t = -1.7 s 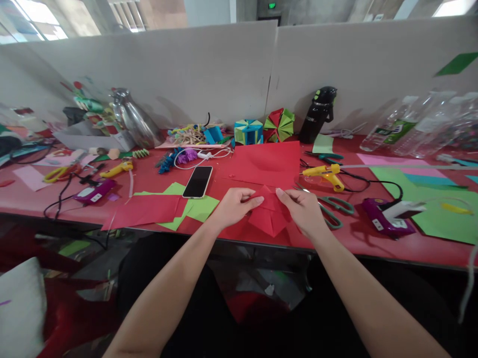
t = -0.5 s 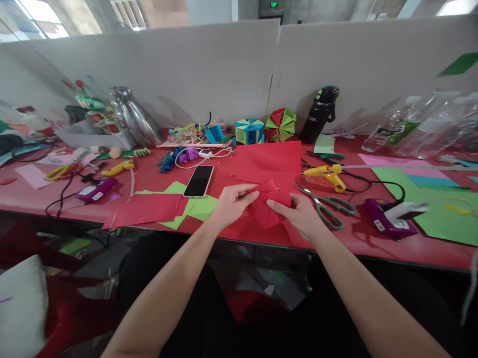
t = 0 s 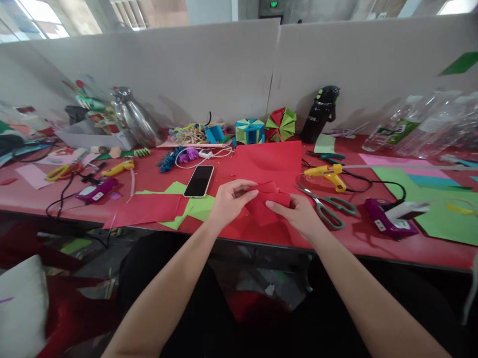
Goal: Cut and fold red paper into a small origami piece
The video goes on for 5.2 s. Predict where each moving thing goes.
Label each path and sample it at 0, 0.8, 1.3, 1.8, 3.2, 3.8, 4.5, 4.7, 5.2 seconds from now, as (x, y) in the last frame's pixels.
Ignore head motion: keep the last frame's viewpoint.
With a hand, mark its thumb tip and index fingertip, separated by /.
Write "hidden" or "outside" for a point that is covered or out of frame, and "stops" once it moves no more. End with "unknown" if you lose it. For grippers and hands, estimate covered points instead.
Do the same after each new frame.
folded red origami paper: (268, 203) (267, 215) (261, 206) (258, 201) (255, 194) (256, 193) (259, 200) (258, 202) (259, 197)
left hand: (259, 193)/(257, 186) (263, 199)/(263, 197) (254, 190)/(252, 187) (251, 187)/(247, 182) (245, 180)/(241, 176) (245, 180)/(242, 177) (254, 189)/(250, 187) (251, 187)/(250, 187) (245, 175)/(246, 178)
right hand: (269, 203)/(266, 199) (274, 196)/(273, 208) (273, 197)/(271, 210) (270, 200)/(280, 210) (270, 200)/(278, 214) (275, 195)/(276, 206) (269, 198)/(276, 211) (270, 199)/(278, 212) (275, 196)/(280, 209)

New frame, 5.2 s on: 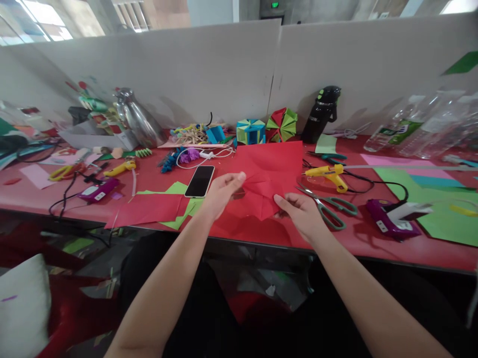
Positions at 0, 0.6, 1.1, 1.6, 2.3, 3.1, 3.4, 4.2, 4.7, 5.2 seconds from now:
folded red origami paper: (260, 197) (262, 209) (264, 210) (265, 209) (265, 212) (265, 209) (266, 207) (267, 193) (267, 194) (267, 199)
left hand: (246, 175)/(247, 179) (261, 194)/(258, 193) (263, 213)/(258, 194) (261, 210)/(257, 193) (263, 205)/(258, 201) (261, 195)/(259, 198) (263, 190)/(257, 198) (262, 201)/(262, 192) (263, 202)/(263, 197) (264, 202)/(262, 189)
right hand: (275, 196)/(281, 209) (270, 204)/(272, 187) (270, 205)/(269, 195) (271, 205)/(271, 197) (272, 202)/(273, 199) (271, 199)/(272, 192) (271, 199)/(274, 186) (277, 201)/(276, 202) (277, 202)/(276, 202) (275, 199)/(278, 191)

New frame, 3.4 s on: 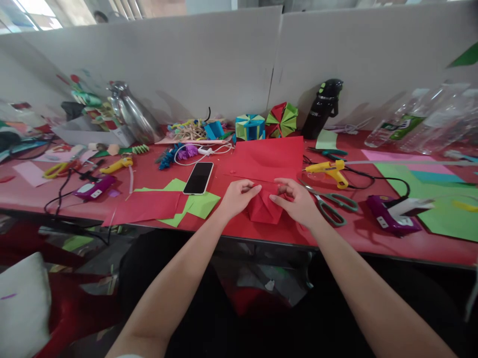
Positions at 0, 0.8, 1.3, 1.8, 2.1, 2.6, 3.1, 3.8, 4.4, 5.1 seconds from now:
folded red origami paper: (265, 204) (266, 189) (267, 190) (266, 196) (266, 205) stops
left hand: (262, 187)/(256, 195) (262, 198)/(262, 189) (262, 199)/(263, 193) (263, 199)/(262, 185) (265, 202)/(261, 192) (260, 205)/(256, 187) (268, 203)/(261, 198) (266, 198)/(266, 194) (260, 198)/(263, 198) (260, 194)/(263, 193)
right hand: (271, 195)/(274, 182) (276, 197)/(276, 198) (276, 198)/(276, 199) (274, 195)/(278, 188) (270, 196)/(273, 186) (268, 202)/(270, 198) (268, 202)/(270, 198) (268, 200)/(268, 196) (269, 200)/(274, 200) (268, 201)/(274, 199)

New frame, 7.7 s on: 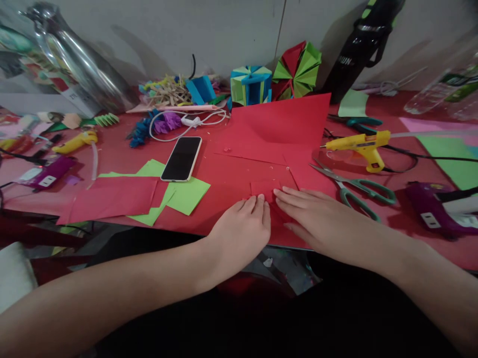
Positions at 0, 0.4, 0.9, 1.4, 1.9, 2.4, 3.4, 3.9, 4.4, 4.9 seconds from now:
left hand: (258, 223)/(268, 204) (257, 226)/(270, 202) (254, 232)/(271, 201) (261, 225)/(269, 201) (261, 196)/(263, 182) (263, 200)/(267, 185) (265, 208)/(262, 212) (265, 200)/(262, 203) (264, 197)/(259, 205) (261, 199)/(257, 195)
right hand: (291, 219)/(275, 202) (304, 224)/(273, 206) (297, 219)/(275, 203) (297, 214)/(276, 197) (274, 198)/(271, 182) (273, 202)/(275, 197) (283, 211)/(283, 218) (283, 204)/(278, 202) (280, 199)/(280, 203) (278, 201)/(283, 202)

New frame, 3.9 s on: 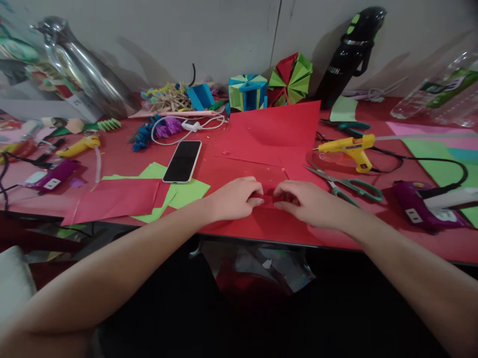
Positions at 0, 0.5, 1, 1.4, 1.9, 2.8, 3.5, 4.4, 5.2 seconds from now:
folded red origami paper: (269, 199) (268, 198) (267, 197) (263, 194) (267, 192) (273, 185) (268, 179) (268, 184) (273, 187)
left hand: (261, 199)/(259, 202) (261, 196)/(256, 204) (258, 198)/(254, 194) (259, 221)/(262, 214) (257, 230)/(267, 206) (259, 204)/(265, 200) (259, 188)/(256, 189) (257, 181)/(259, 176) (258, 186)/(268, 170)
right hand: (279, 202)/(274, 201) (276, 198)/(276, 202) (274, 201)/(279, 201) (283, 203)/(274, 206) (292, 227)/(271, 206) (300, 203)/(294, 195) (268, 188)/(278, 189) (282, 183)/(281, 179) (284, 189)/(275, 170)

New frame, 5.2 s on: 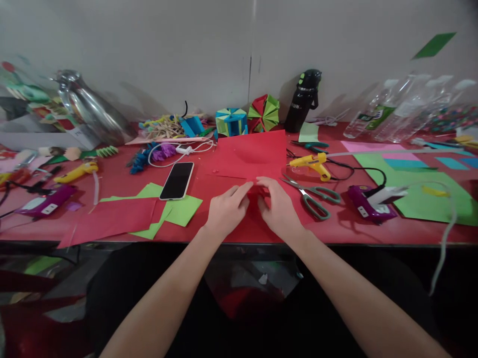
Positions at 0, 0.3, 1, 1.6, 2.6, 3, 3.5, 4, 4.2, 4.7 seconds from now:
left hand: (243, 197)/(250, 184) (239, 195)/(247, 184) (253, 200)/(253, 189) (248, 194)/(252, 183) (252, 199)/(251, 195) (253, 201)/(256, 196) (250, 194)/(254, 192) stops
right hand: (262, 198)/(254, 183) (256, 198)/(259, 189) (262, 191)/(255, 184) (261, 189)/(255, 184) (267, 190)/(263, 186) (265, 187)/(260, 182) (263, 189)/(268, 189) (259, 189)/(258, 190) (258, 190)/(259, 191) (258, 189)/(263, 183)

